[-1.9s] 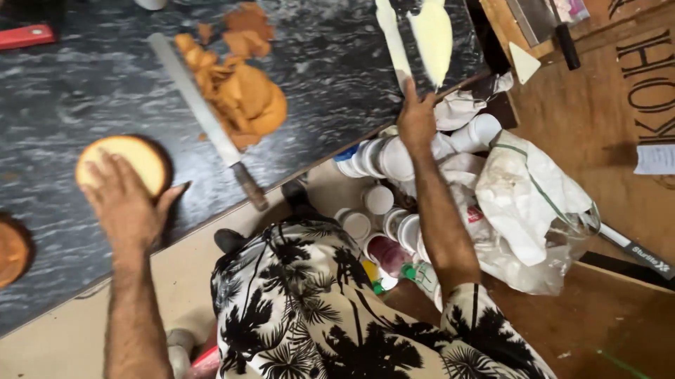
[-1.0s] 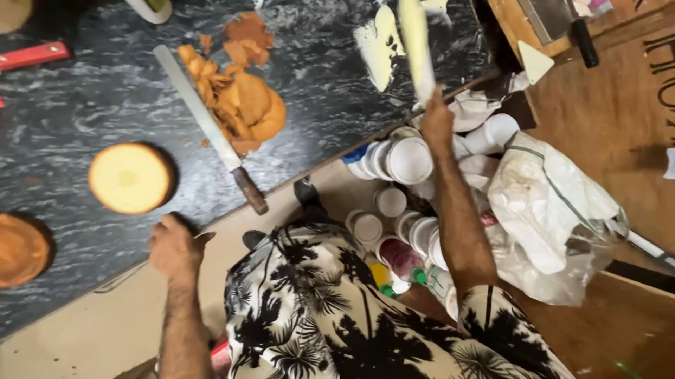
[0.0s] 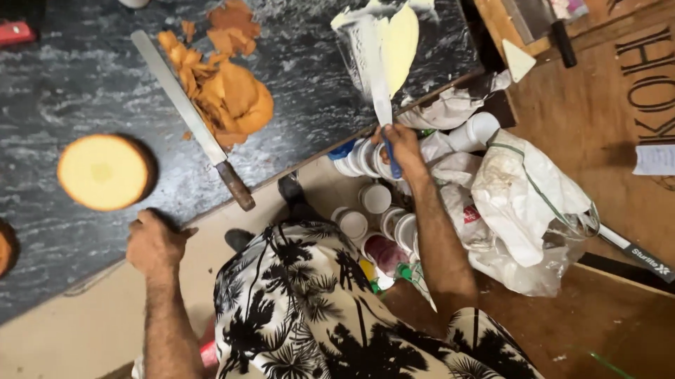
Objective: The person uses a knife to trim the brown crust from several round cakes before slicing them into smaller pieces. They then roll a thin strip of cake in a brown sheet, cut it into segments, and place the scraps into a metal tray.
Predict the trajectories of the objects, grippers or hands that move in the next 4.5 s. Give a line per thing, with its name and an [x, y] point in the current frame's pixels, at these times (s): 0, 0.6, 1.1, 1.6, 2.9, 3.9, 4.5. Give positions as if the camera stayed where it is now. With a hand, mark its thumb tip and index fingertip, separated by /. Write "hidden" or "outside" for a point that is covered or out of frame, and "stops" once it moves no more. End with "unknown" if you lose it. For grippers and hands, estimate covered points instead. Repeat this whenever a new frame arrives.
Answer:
blue-handled palette knife: [382, 103] [432, 75] [338, 123] [158, 139] [174, 121] [462, 27] [462, 27]
long wooden-handled knife: [193, 119] [184, 97] [177, 74] stops
left hand: [197, 229]/[147, 220] [244, 159]/[209, 139] [214, 150]/[179, 138] [76, 183]/[65, 176] [42, 197]/[60, 171] [127, 352]/[129, 338] [293, 377]/[293, 374]
right hand: [383, 127]/[376, 128] [441, 115]/[445, 92] [346, 156]/[340, 131] [186, 162]/[167, 145] [187, 162]/[167, 144] [293, 141]/[280, 111] [337, 235]/[328, 219]

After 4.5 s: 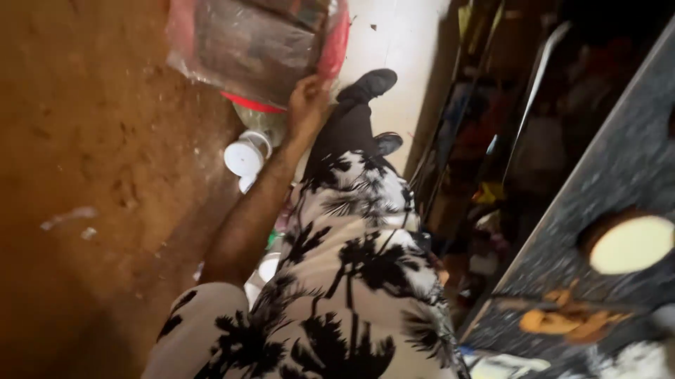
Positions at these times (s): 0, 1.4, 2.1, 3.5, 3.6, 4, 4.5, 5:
large folded brown sheet: hidden [406, 134] [621, 211] [662, 144] [661, 143] outside outside outside
small torn brown sheet: hidden hidden hidden outside outside outside [672, 249] [649, 305]
long cake strip: hidden hidden hidden outside outside [646, 181] [644, 242] [631, 295]
left hand: [324, 87]/[319, 80] [415, 140]/[425, 118] outside outside outside outside outside outside
right hand: [423, 240]/[435, 235] [408, 170]/[438, 150] outside outside outside outside outside outside

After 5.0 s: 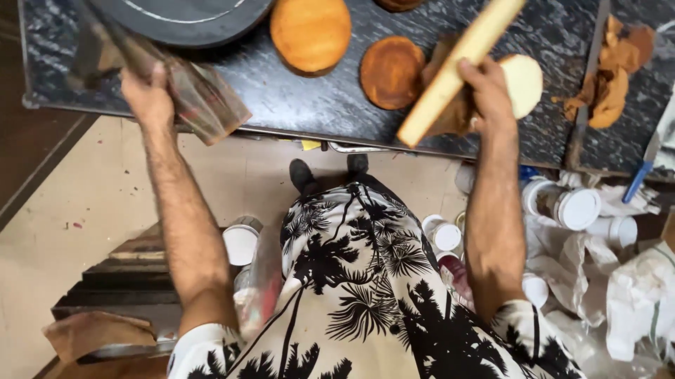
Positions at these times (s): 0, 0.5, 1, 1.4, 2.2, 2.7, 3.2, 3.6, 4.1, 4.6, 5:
large folded brown sheet: [169, 79] [169, 82] [174, 139] stops
small torn brown sheet: [448, 95] [480, 97] [468, 220] hidden hidden hidden hidden hidden hidden hidden hidden
long cake strip: [462, 65] [438, 109] [438, 109] [406, 126] [312, 126] [386, 139] stops
left hand: [159, 67]/[133, 56] [215, 98]/[162, 85] [409, 176]/[404, 155] [411, 181]/[405, 150] [324, 147]/[307, 132] [428, 231]/[422, 221] [398, 204]/[394, 179] [378, 177]/[363, 154] [394, 181]/[377, 160] [414, 188]/[403, 170] [422, 190]/[411, 173]
right hand: [457, 61]/[454, 56] [488, 101]/[495, 76] [482, 208]/[486, 215] [451, 293]/[446, 293] [407, 316]/[400, 312] [391, 339]/[377, 345] [409, 332]/[407, 334] [467, 286]/[464, 285] [443, 277]/[443, 276] [429, 283]/[430, 281] [435, 281]/[432, 279]

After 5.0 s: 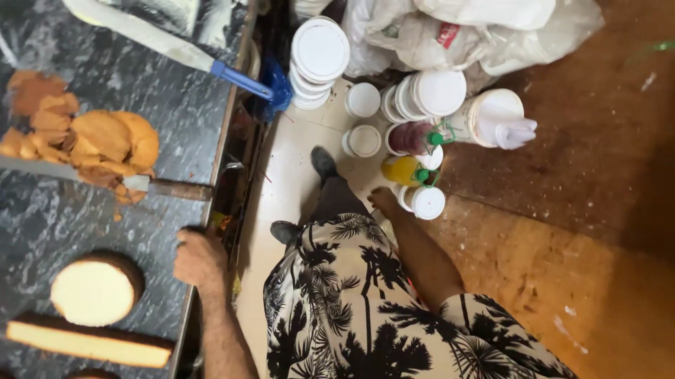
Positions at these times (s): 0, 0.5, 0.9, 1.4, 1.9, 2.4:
long wooden-handled knife: [90, 176] [90, 176] [78, 186] [68, 163] [114, 176] [59, 226]
long cake strip: [90, 343] [90, 343] [10, 326] [19, 294] [49, 268] [55, 273]
left hand: [214, 225]/[185, 241] [198, 205]/[176, 200] [91, 308]/[80, 314] [103, 270]/[38, 288] [115, 262]/[69, 279] [114, 252]/[65, 271]
right hand: [362, 193]/[365, 187] [300, 214]/[296, 200] [197, 204]/[176, 185] [167, 175]/[173, 161] [220, 192]/[221, 180] [171, 235]/[176, 221]

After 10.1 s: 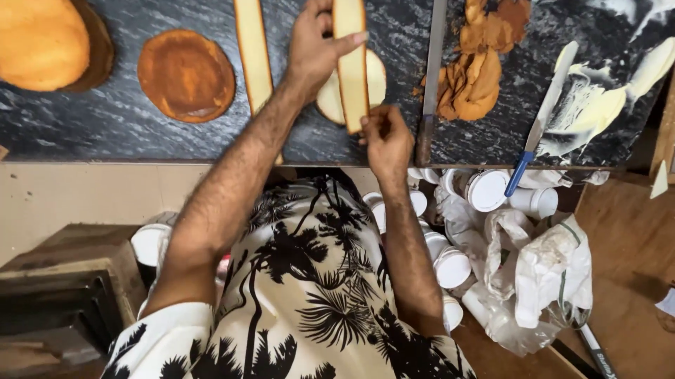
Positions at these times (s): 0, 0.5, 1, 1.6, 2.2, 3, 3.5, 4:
long cake strip: [351, 58] [353, 57] [352, 37] [347, 16] [328, 67] [316, 59] [320, 71] [320, 86]
left hand: [362, 36]/[345, 6] [364, 33]/[358, 18] [363, 22]/[354, 9] [362, 29]/[353, 13] [342, 91]/[323, 52] [319, 56]/[311, 27] [330, 68]/[322, 47] [316, 86]/[321, 32]
right hand: [365, 119]/[370, 115] [330, 129]/[363, 95] [314, 119]/[346, 73] [340, 80]/[348, 56] [357, 34]/[369, 10] [336, 99]/[348, 82] [337, 133]/[349, 122] [355, 128]/[326, 119]

